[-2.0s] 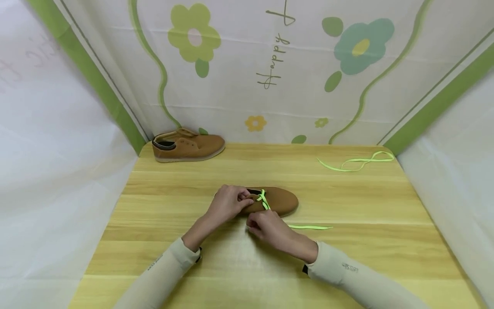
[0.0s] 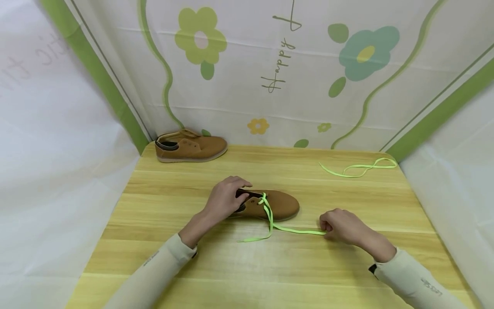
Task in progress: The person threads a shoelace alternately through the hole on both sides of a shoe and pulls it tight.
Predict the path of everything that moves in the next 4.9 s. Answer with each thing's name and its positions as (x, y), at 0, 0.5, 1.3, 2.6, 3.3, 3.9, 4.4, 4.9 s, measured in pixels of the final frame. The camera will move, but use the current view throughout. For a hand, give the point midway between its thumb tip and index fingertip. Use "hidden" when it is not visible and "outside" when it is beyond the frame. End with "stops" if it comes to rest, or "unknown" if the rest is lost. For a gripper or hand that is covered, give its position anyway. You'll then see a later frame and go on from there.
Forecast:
neon green shoelace: (273, 224) (274, 224) (273, 224) (272, 218) (272, 215) stops
right hand: (327, 237) (332, 236) (331, 229) (279, 187) (264, 188) (262, 192) stops

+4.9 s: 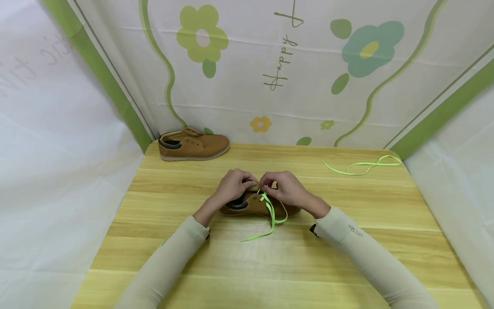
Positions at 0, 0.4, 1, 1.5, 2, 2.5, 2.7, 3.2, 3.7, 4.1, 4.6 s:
neon green shoelace: (272, 212) (273, 212) (272, 212) (272, 208) (273, 200) (272, 196) stops
right hand: (261, 189) (259, 192) (258, 190) (269, 186) (285, 181) (308, 180) (316, 178) (338, 172) (341, 171) (340, 171) (327, 169)

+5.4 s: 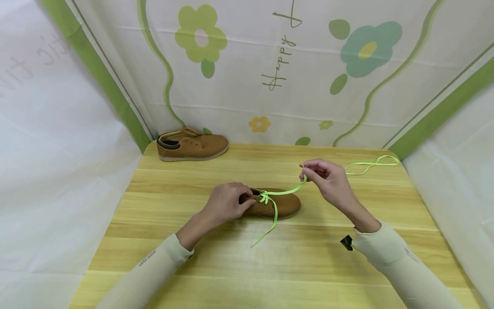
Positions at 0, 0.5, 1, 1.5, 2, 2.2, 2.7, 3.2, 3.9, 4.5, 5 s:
neon green shoelace: (270, 197) (270, 198) (269, 200) (270, 201) (276, 213) (276, 217) (276, 219) (275, 223) stops
right hand: (304, 170) (279, 184) (269, 190) (265, 193) (260, 196) (258, 198) (257, 199) (256, 200) stops

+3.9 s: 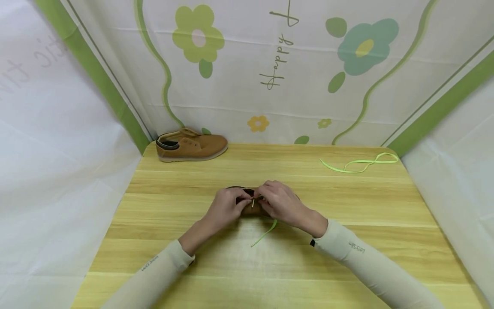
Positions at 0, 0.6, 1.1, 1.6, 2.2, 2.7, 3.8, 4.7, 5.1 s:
neon green shoelace: (274, 224) (273, 226) (273, 224) (268, 200) (267, 202) (265, 201) stops
right hand: (256, 201) (252, 204) (256, 203) (280, 206) (289, 222) (279, 241) (241, 262) (242, 254) (250, 247)

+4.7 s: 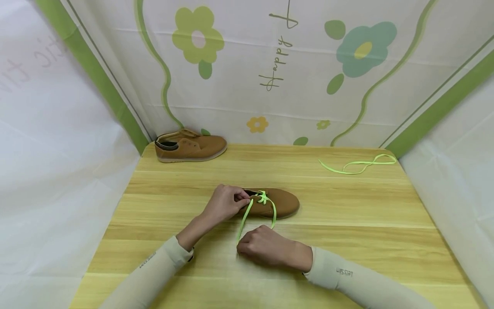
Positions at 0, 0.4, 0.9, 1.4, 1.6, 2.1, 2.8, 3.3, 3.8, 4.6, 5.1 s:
left hand: (250, 202) (249, 200) (246, 189) (250, 192) (250, 191) (251, 189) (251, 189) (251, 190) (250, 190) (249, 192) (249, 193)
right hand: (241, 254) (248, 248) (255, 243) (258, 237) (259, 228) (264, 202) (260, 199) (258, 196) (257, 193) (251, 192) (250, 191)

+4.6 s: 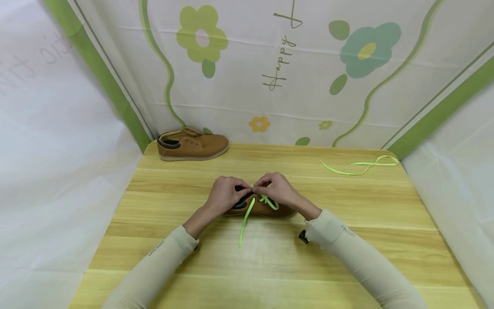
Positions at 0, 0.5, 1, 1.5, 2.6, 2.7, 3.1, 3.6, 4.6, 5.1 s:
left hand: (251, 191) (251, 193) (251, 191) (251, 192) (251, 191) (251, 192) (251, 192) (251, 191) (232, 203) (228, 207)
right hand: (253, 191) (252, 190) (256, 184) (273, 169) (308, 162) (310, 162) (310, 168) (301, 185) (292, 207) (293, 206)

